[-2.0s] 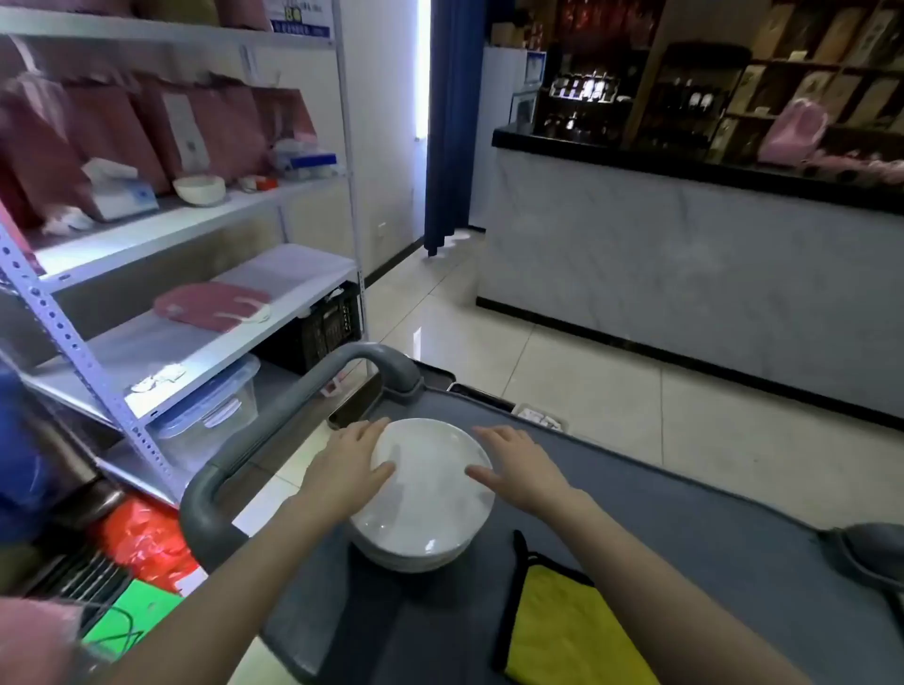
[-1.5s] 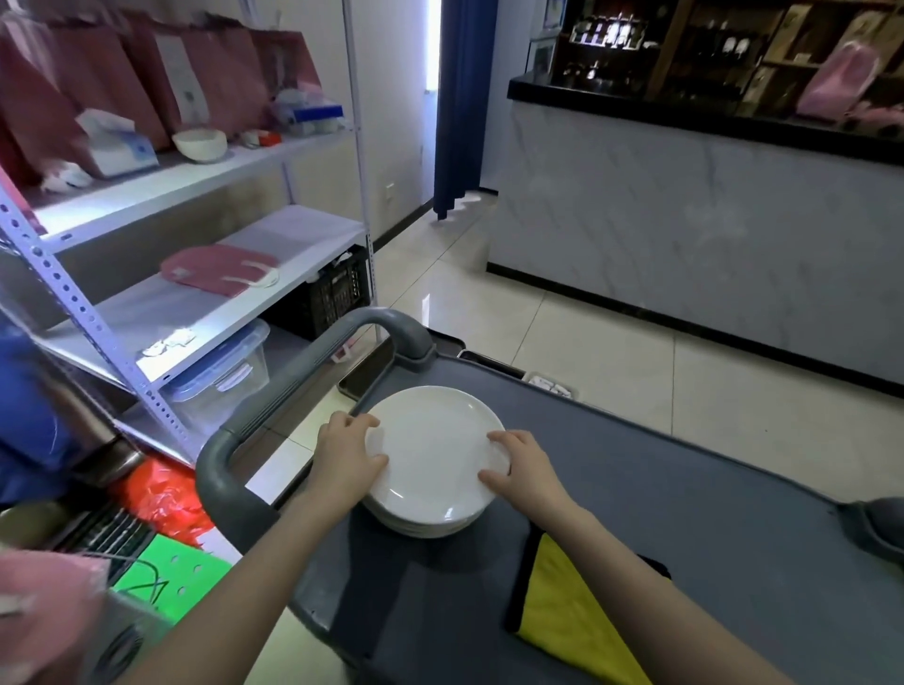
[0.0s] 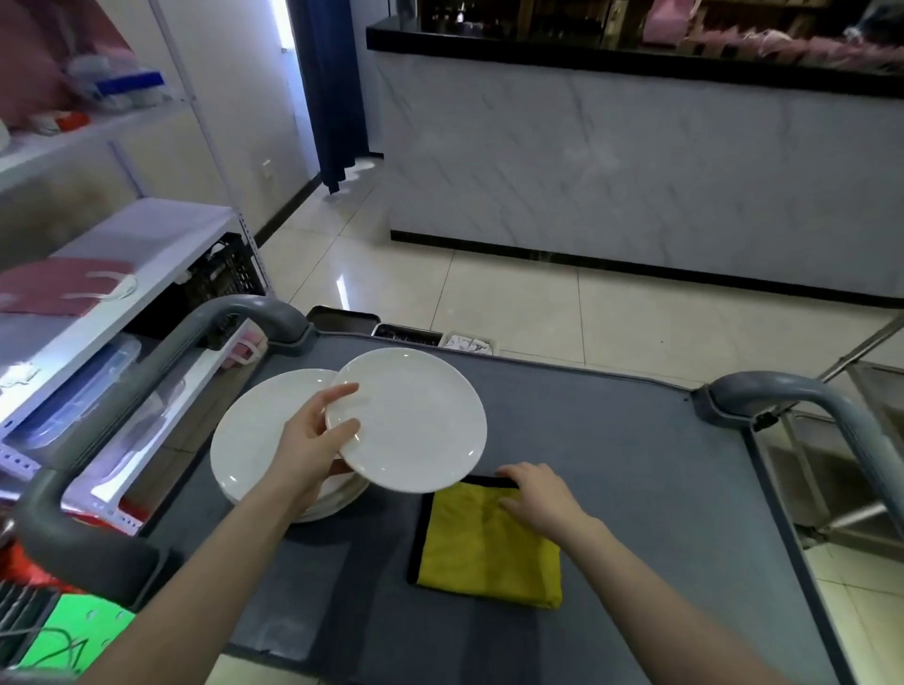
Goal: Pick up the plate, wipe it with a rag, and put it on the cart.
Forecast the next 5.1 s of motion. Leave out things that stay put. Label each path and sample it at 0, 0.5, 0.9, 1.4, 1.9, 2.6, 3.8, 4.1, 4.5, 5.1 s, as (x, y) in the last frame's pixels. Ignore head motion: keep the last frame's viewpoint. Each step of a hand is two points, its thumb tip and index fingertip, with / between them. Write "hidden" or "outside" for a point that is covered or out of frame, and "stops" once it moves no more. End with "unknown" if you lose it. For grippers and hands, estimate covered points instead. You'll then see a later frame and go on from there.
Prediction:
white round plate: (407, 419) (396, 431) (420, 413) (488, 390) (517, 380) (472, 353) (564, 318) (563, 336) (536, 364) (537, 387)
yellow and black rag: (489, 544) (486, 549) (493, 526) (610, 501) (655, 454) (619, 427) (708, 399) (627, 435) (586, 473) (592, 452)
left hand: (357, 425)/(360, 389) (342, 441)/(343, 402) (370, 414)/(375, 376) (442, 383)/(448, 350) (467, 376)/(473, 340) (419, 354)/(421, 314) (500, 315)/(504, 269) (500, 332)/(480, 278) (480, 354)/(459, 304) (491, 373)/(473, 320)
right hand: (501, 495)/(497, 467) (471, 497)/(467, 477) (524, 457)/(523, 461) (642, 411)/(640, 415) (653, 356)/(648, 384) (622, 313)/(604, 323) (670, 277)/(665, 295) (553, 406)/(542, 396) (570, 383)/(566, 339) (538, 357)/(532, 311)

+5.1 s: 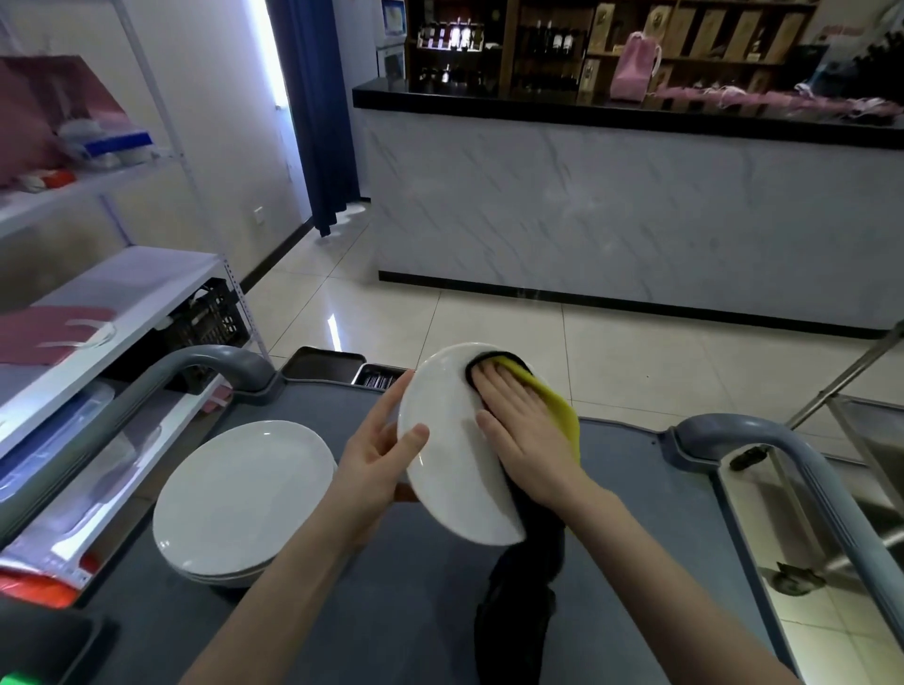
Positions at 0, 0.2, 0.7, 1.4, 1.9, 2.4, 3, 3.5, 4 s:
white round plate: (473, 443) (473, 442) (452, 449) (434, 444) (435, 455) (458, 480) (433, 499) (431, 508) (448, 487)
yellow and black rag: (534, 508) (521, 491) (516, 535) (512, 524) (483, 496) (537, 545) (520, 545) (508, 548) (516, 539)
left hand: (429, 429)/(414, 374) (420, 422)/(410, 371) (396, 425)/(391, 377) (379, 425)/(377, 376) (378, 436)/(379, 391) (396, 464)/(397, 404) (418, 461)/(443, 440) (435, 469)/(449, 453) (412, 473)/(428, 461)
right hand: (481, 409)/(477, 363) (426, 465)/(412, 409) (496, 451)/(489, 400) (489, 479)/(476, 427) (441, 558)/(409, 509) (531, 434)/(515, 404) (496, 450)/(472, 429) (496, 465)/(471, 447) (529, 471)/(506, 450)

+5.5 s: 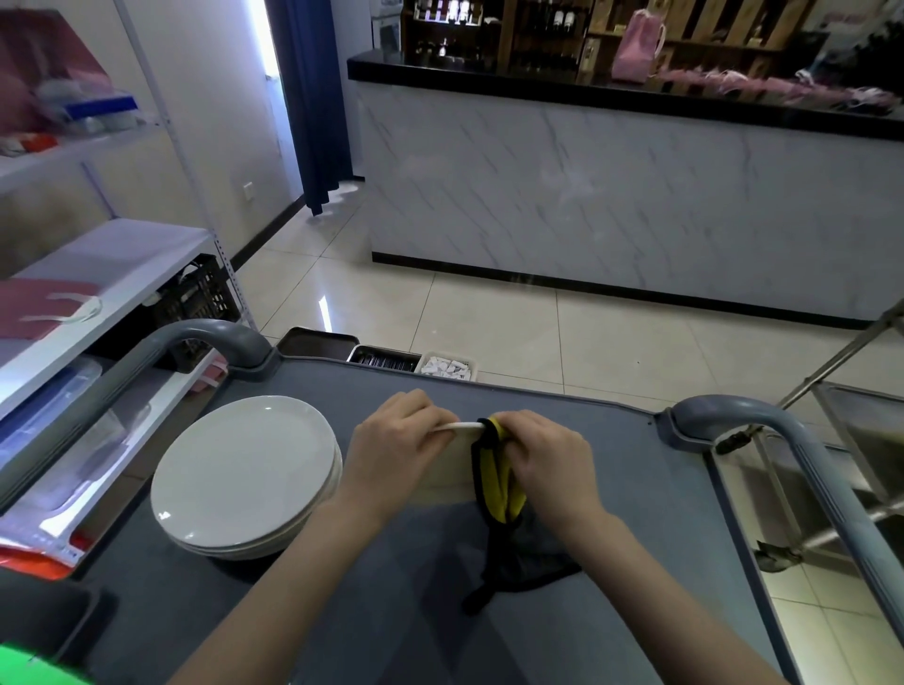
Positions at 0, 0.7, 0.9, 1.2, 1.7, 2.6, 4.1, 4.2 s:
white round plate: (446, 465) (446, 472) (451, 462) (452, 466) (452, 468) (443, 484) (448, 486) (440, 488)
yellow and black rag: (508, 517) (510, 520) (520, 514) (508, 520) (521, 519) (503, 521) (493, 527) (498, 520)
left hand: (452, 431)/(454, 429) (446, 441)/(448, 429) (406, 441)/(404, 440) (456, 432)/(457, 432) (425, 444)/(428, 441) (457, 453)/(456, 448) (430, 431)/(429, 449) (433, 455)/(424, 454)
right hand: (511, 441)/(489, 425) (516, 443)/(495, 431) (538, 450)/(515, 428) (510, 446)/(491, 431) (531, 453)/(512, 433) (512, 460)/(491, 446) (512, 480)/(488, 468) (498, 499)/(469, 485)

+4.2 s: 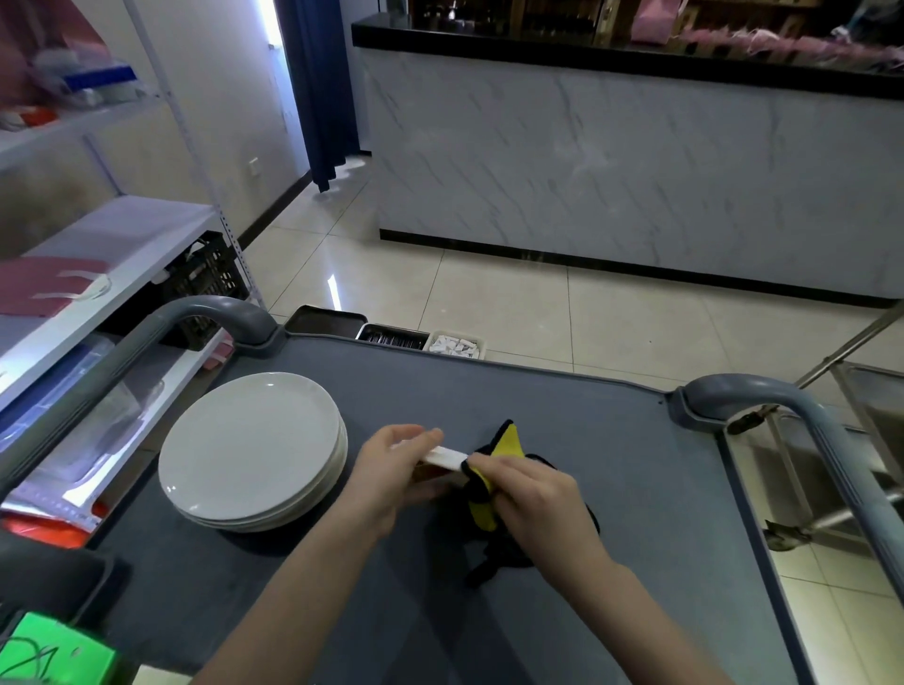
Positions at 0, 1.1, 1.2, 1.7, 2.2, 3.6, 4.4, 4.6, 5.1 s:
white round plate: (444, 465) (426, 450) (420, 452) (440, 466) (418, 449) (430, 406) (638, 497) (667, 523) (677, 547)
yellow and black rag: (501, 497) (500, 472) (505, 477) (496, 469) (510, 502) (485, 493) stops
left hand: (437, 432)/(428, 431) (402, 472)/(365, 386) (401, 467)/(363, 384) (417, 479)/(392, 385) (378, 466)/(358, 383) (378, 392)/(370, 368) (547, 458)/(565, 428) (577, 485)/(591, 465) (598, 525)/(605, 493)
right hand: (501, 477)/(473, 462) (456, 442)/(441, 402) (445, 470)/(432, 425) (437, 404)/(425, 367) (457, 401)/(449, 365) (524, 441)/(510, 416) (735, 502)/(725, 498) (772, 544)/(767, 509) (753, 577)/(777, 538)

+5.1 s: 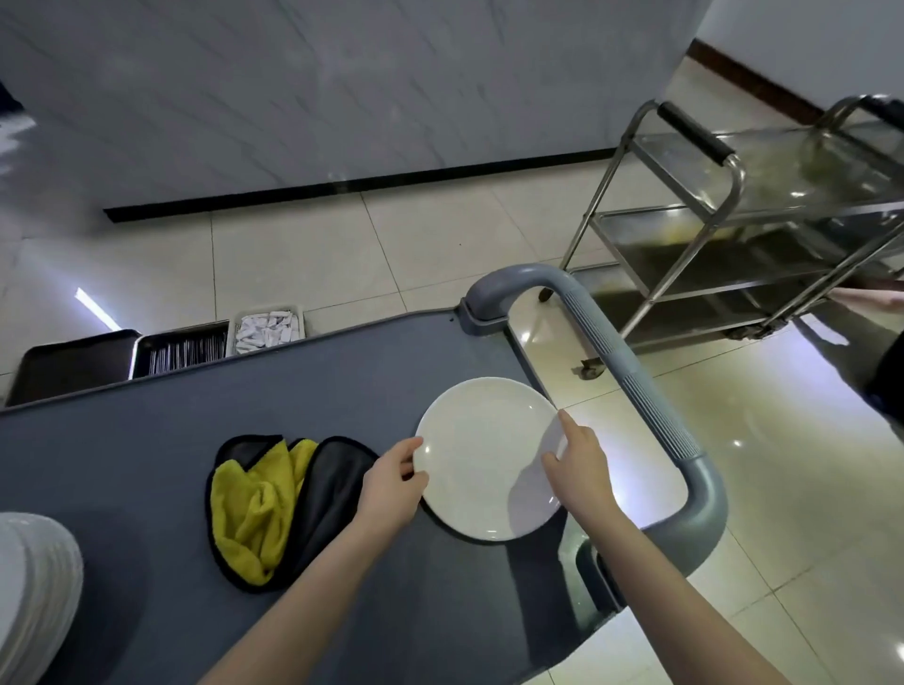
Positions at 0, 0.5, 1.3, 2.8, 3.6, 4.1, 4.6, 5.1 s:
white round plate: (490, 458) (458, 454) stops
white round plate: (7, 586) (7, 586) (7, 586) (148, 488) (209, 458) (178, 494) (183, 481) (196, 424)
yellow and black rag: (287, 510) (287, 510) (287, 510) (287, 510) (287, 510) (299, 512) (243, 514) (115, 521)
left hand: (417, 476)/(419, 438) (392, 478)/(392, 438) outside outside (11, 552)/outside outside outside outside
right hand: (551, 451)/(561, 407) (512, 452)/(521, 411) (120, 558)/(104, 529) (98, 542)/(58, 477) (235, 444)/(227, 404) (238, 456)/(271, 423) (234, 408)/(220, 413) (158, 414)/(90, 422)

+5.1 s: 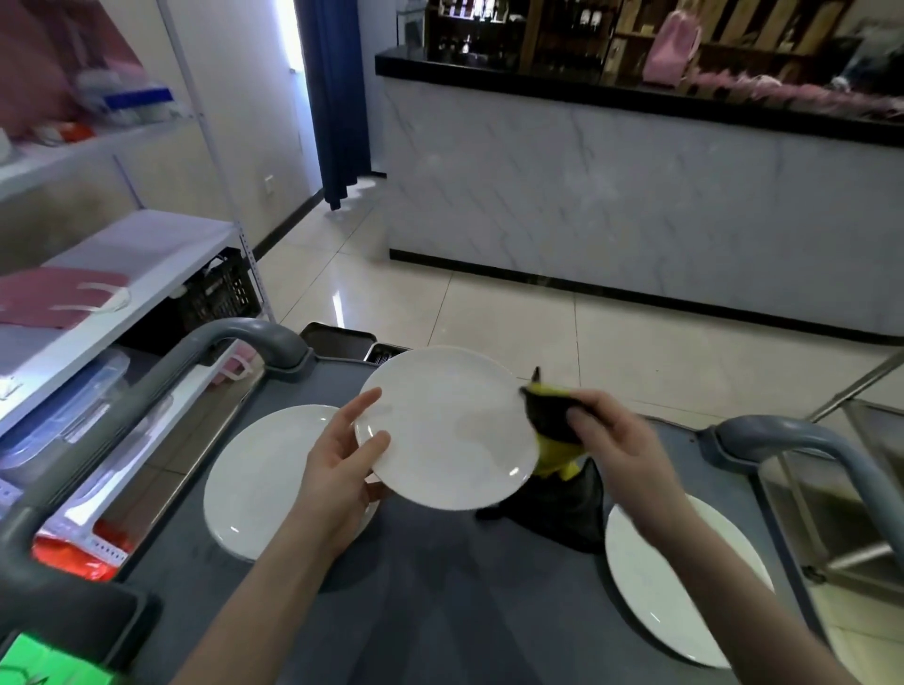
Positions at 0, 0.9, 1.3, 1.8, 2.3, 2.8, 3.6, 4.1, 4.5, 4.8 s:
white round plate: (446, 428) (432, 490) (433, 485) (418, 485) (399, 476) (434, 498) (437, 500) (412, 487) (425, 502) (412, 487)
yellow and black rag: (555, 469) (507, 525) (503, 489) (512, 509) (477, 514) (491, 458) (501, 458) (514, 529) (484, 498) (510, 538)
left hand: (386, 435)/(384, 392) (379, 480)/(367, 426) (386, 467)/(375, 412) (366, 466)/(357, 410) (348, 470)/(336, 413) (382, 478)/(378, 421) (389, 484)/(389, 424) (370, 475)/(356, 410) (374, 482)/(372, 422) (357, 486)/(355, 416)
right hand: (569, 414)/(550, 402) (421, 595)/(394, 529) (394, 486)/(385, 430) (456, 488)/(451, 434) (390, 601)/(360, 540) (430, 461)/(420, 407) (437, 461)/(433, 406) (455, 536)/(443, 479) (388, 552)/(366, 492) (456, 544)/(435, 492)

